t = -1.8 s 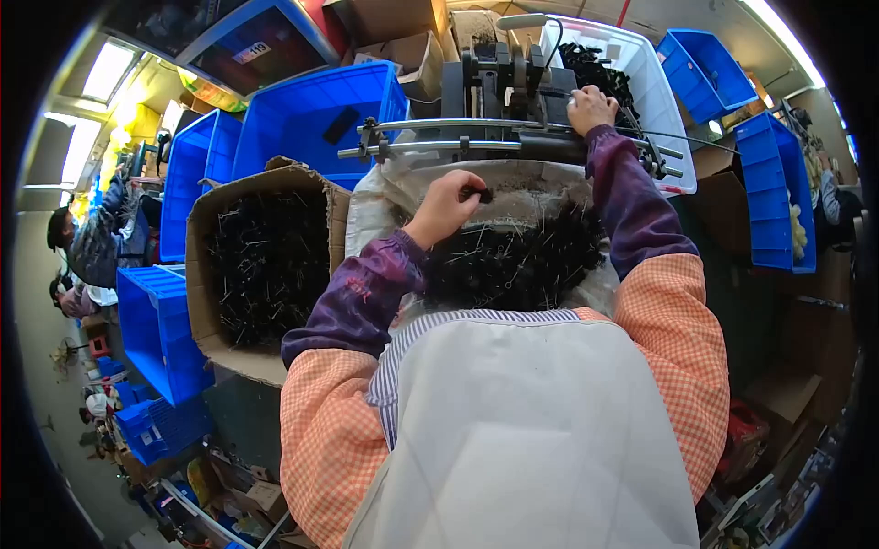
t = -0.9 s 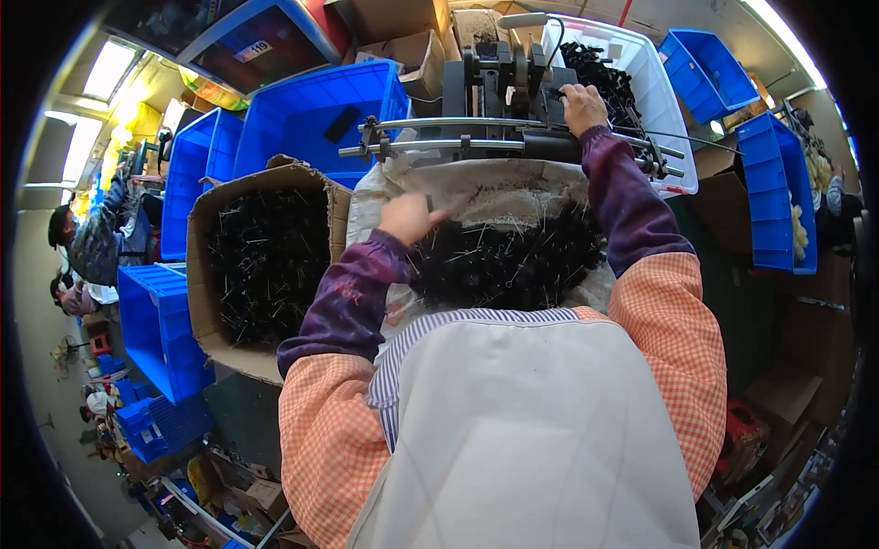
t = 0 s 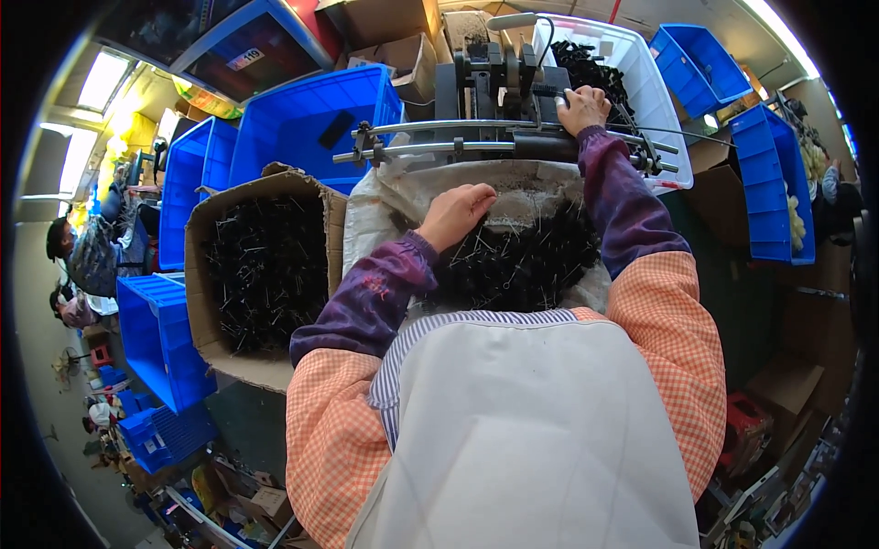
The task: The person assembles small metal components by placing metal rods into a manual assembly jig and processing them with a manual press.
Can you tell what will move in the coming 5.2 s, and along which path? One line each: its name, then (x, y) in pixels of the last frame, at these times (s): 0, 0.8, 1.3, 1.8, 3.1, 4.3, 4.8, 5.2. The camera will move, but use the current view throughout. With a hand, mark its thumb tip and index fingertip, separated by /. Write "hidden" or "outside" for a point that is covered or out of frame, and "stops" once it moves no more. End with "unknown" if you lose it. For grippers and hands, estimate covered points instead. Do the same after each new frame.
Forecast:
black wire-stem brush: hidden (479, 189) (527, 170) (547, 92) hidden hidden hidden hidden
black wire-stem brush: hidden hidden hidden hidden (489, 186) (547, 92) (548, 91) (538, 90)
left hand: (489, 202)/(490, 194) (472, 191)/(481, 182) (517, 175)/(525, 164) (483, 230)/(478, 223) (490, 194)/(492, 184) (462, 219)/(444, 209) (458, 218)/(456, 211) (460, 208)/(460, 203)
right hand: (561, 101)/(566, 95) (570, 97)/(571, 92) (562, 140)/(551, 118) (553, 93)/(553, 87) (535, 98)/(540, 94) (554, 95)/(553, 87) (559, 94)/(560, 86) (542, 98)/(549, 95)

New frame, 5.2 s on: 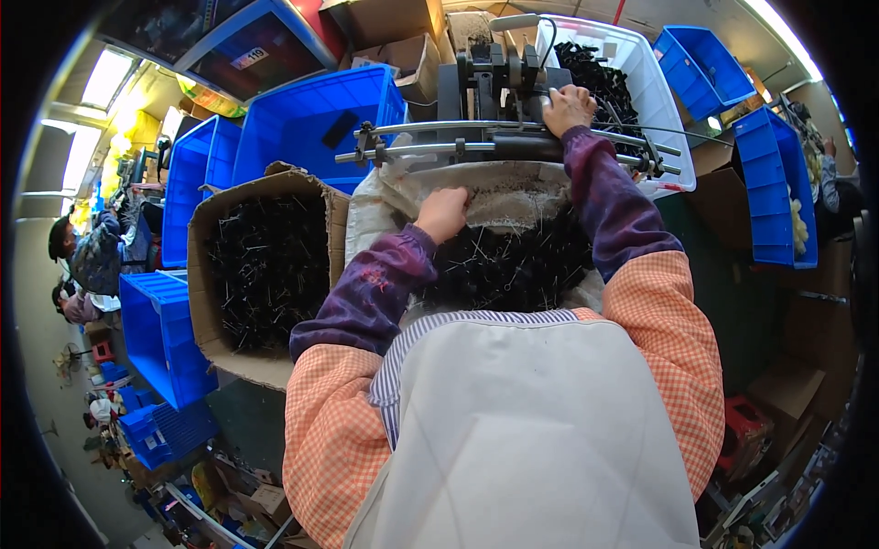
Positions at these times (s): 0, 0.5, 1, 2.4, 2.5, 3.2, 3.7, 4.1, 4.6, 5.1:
black wire-stem brush: hidden (496, 203) (525, 178) (549, 93) (549, 93) hidden hidden hidden hidden hidden
black wire-stem brush: hidden hidden hidden hidden hidden (491, 207) (523, 181) (553, 100) (548, 92) (545, 92)
left hand: (462, 209)/(462, 204) (498, 202)/(503, 197) (512, 178)/(510, 171) (495, 241)/(486, 232) (496, 242)/(487, 233) (494, 213)/(486, 197) (517, 179)/(507, 169) (500, 233)/(480, 217) (492, 214)/(488, 210) (490, 242)/(488, 226)
right hand: (544, 100)/(551, 97) (556, 103)/(559, 96) (617, 92)/(627, 89) (564, 103)/(570, 98) (563, 103)/(569, 99) (554, 102)/(558, 96) (603, 96)/(607, 86) (559, 104)/(559, 96) (553, 96)/(553, 86) (558, 94)/(558, 86)

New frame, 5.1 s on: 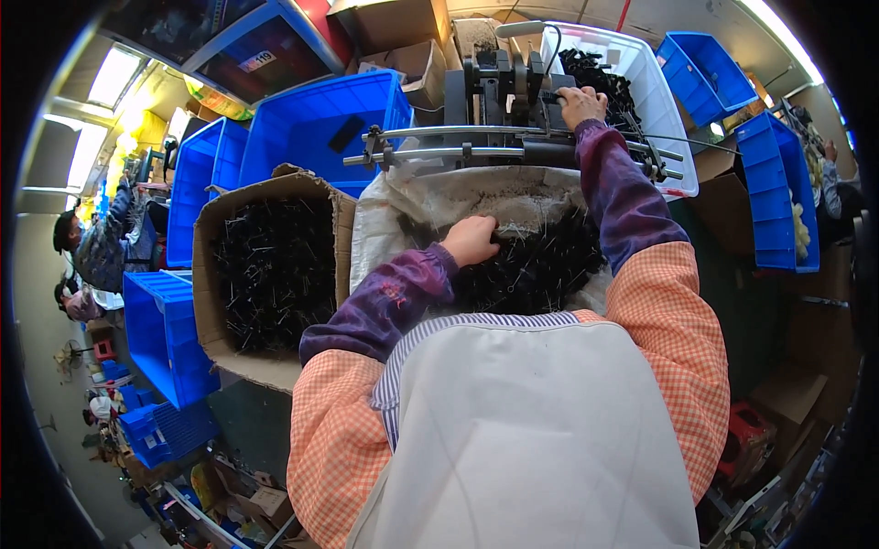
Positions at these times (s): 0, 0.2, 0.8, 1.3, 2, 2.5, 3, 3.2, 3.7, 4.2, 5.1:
black sliding jig carriage: (560, 114) (558, 115) (544, 115) (561, 114) (561, 114) (561, 114) (542, 115) (541, 114) (562, 112) stops
black wire-stem brush: hidden hidden (489, 206) (514, 186) (553, 98) (553, 97) hidden hidden hidden hidden hidden
black wire-stem brush: hidden hidden hidden hidden hidden hidden hidden hidden hidden (476, 203) (552, 97)
left hand: (495, 246)/(492, 229) (489, 235)/(489, 225) (484, 206)/(489, 193) (503, 183)/(506, 172) (473, 243)/(458, 237) (456, 212)/(439, 202) (428, 226)/(416, 213) (426, 230)/(418, 219) (423, 224)/(431, 221) (475, 200)/(480, 194) (428, 230)/(411, 221)
right hand: (562, 100)/(562, 92) (568, 107)/(573, 101) (543, 105)/(548, 100) (600, 97)/(600, 94) (559, 102)/(560, 94) (564, 101)/(567, 93) (537, 105)/(543, 101) (537, 104)/(541, 97) (576, 104)/(577, 101) (584, 118)/(583, 107) (556, 101)/(556, 93)

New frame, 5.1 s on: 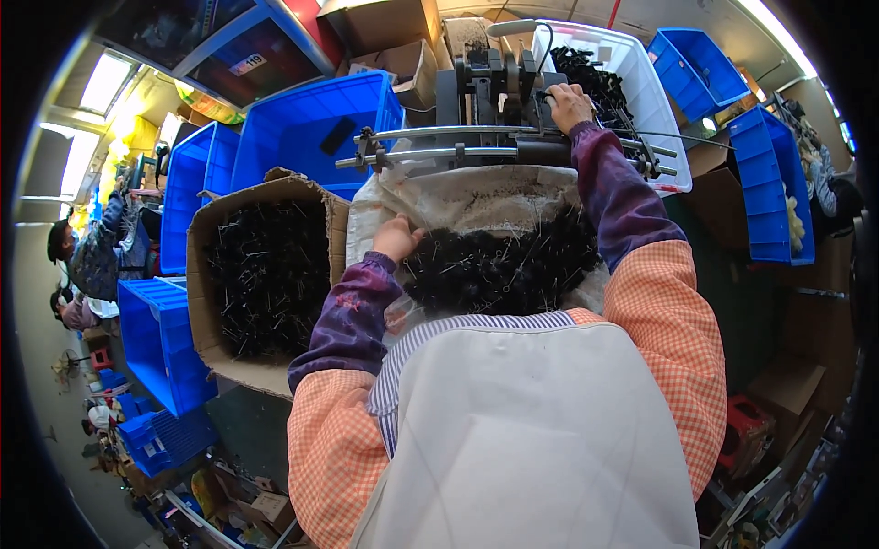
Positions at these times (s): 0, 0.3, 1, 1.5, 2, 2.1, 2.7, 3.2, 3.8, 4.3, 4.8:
black sliding jig carriage: (554, 113) (554, 113) (532, 113) (552, 112) (552, 112) (552, 112) (552, 112) (550, 112) (544, 115) (554, 113) (554, 113)
black wire-stem brush: hidden hidden hidden hidden (512, 174) (523, 149) (540, 95) (541, 96) hidden hidden hidden
black wire-stem brush: hidden hidden hidden hidden hidden hidden hidden hidden (413, 198) (491, 180) (552, 100)
left hand: (422, 231)/(405, 223) (421, 238)/(404, 225) (417, 244)/(418, 237) (414, 206)/(419, 207) (499, 175)/(497, 165) (483, 172)/(477, 161) (401, 234)/(385, 225) (411, 220)/(393, 209) (419, 202)/(414, 191) (487, 187)/(482, 175) (441, 212)/(419, 208)
right hand: (548, 99)/(548, 92) (557, 100)/(559, 92) (526, 102)/(531, 98) (575, 101)/(574, 97) (525, 174)/(513, 158) (531, 151)/(525, 141) (545, 97)/(543, 90) (554, 106)/(561, 101) (548, 106)/(551, 100) (614, 93)/(622, 81) (555, 107)/(556, 98)

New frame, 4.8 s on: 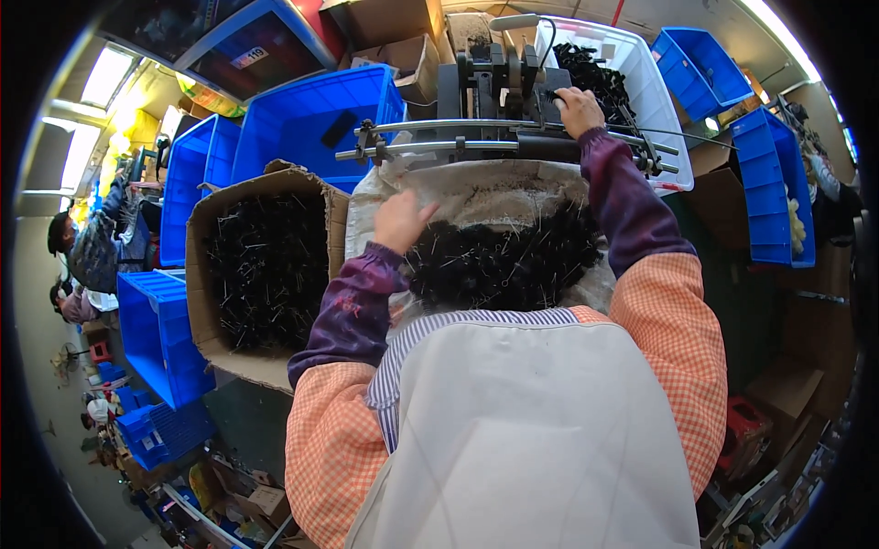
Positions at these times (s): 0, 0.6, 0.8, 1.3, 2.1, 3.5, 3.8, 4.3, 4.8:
black sliding jig carriage: (556, 108) (556, 108) (556, 108) (541, 108) (553, 107) (553, 107) (553, 107) (551, 107) (531, 108)
black wire-stem brush: hidden hidden hidden (427, 215) (477, 188) (543, 91) (544, 91) (543, 91) hidden
left hand: (440, 206)/(418, 202) (427, 236)/(417, 228) (430, 232)/(422, 224) (426, 206)/(425, 203) (466, 182)/(466, 177) (428, 223)/(425, 222) (433, 219)/(428, 217) (439, 214)/(435, 208) (451, 191)/(453, 188)
right hand: (555, 101)/(556, 93) (546, 92)/(544, 84) (554, 94)/(553, 86) (534, 98)/(542, 94) (585, 94)/(588, 90) (549, 93)/(553, 88) (549, 92)/(551, 87) (561, 96)/(568, 90) (524, 97)/(530, 94)

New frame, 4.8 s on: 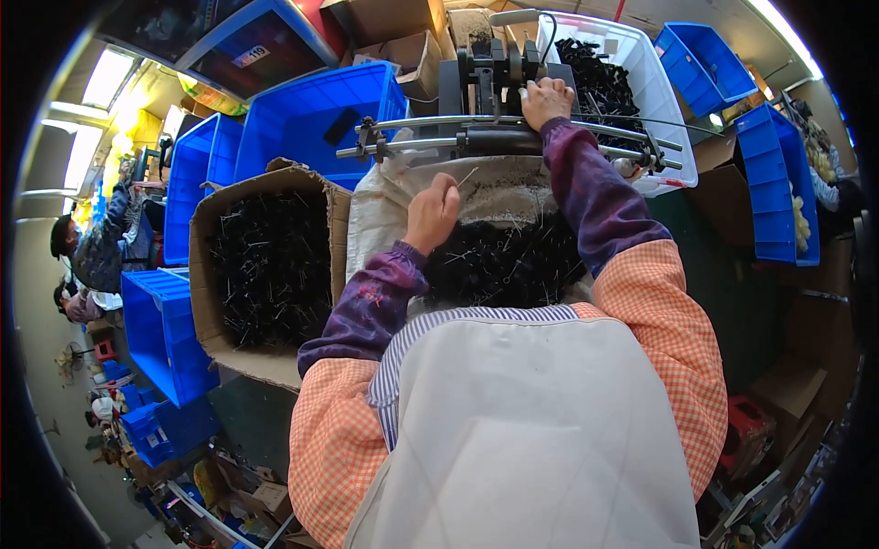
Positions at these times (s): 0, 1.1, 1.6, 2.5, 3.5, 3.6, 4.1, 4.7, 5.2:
black sliding jig carriage: (536, 104) (555, 102) stops
black wire-stem brush: (455, 188) (515, 164) (548, 84) (550, 87) hidden hidden hidden hidden hidden
black wire-stem brush: hidden hidden hidden hidden (472, 176) (488, 174) (546, 109) (543, 85) (545, 87)
left hand: (454, 187)/(457, 184) (510, 171)/(510, 154) (453, 230)/(443, 219) (438, 217)/(440, 208) (463, 168)/(461, 162) (478, 169)/(475, 162) (481, 180)/(467, 173) (463, 229)/(454, 227) (458, 215)/(458, 209)
right hand: (528, 93)/(534, 90) (562, 137)/(552, 116) (553, 89)/(554, 81) (566, 97)/(571, 90) (576, 91)/(579, 88) (596, 85)/(600, 80) (547, 111)/(543, 103) (550, 88)/(550, 81) (564, 94)/(569, 88)

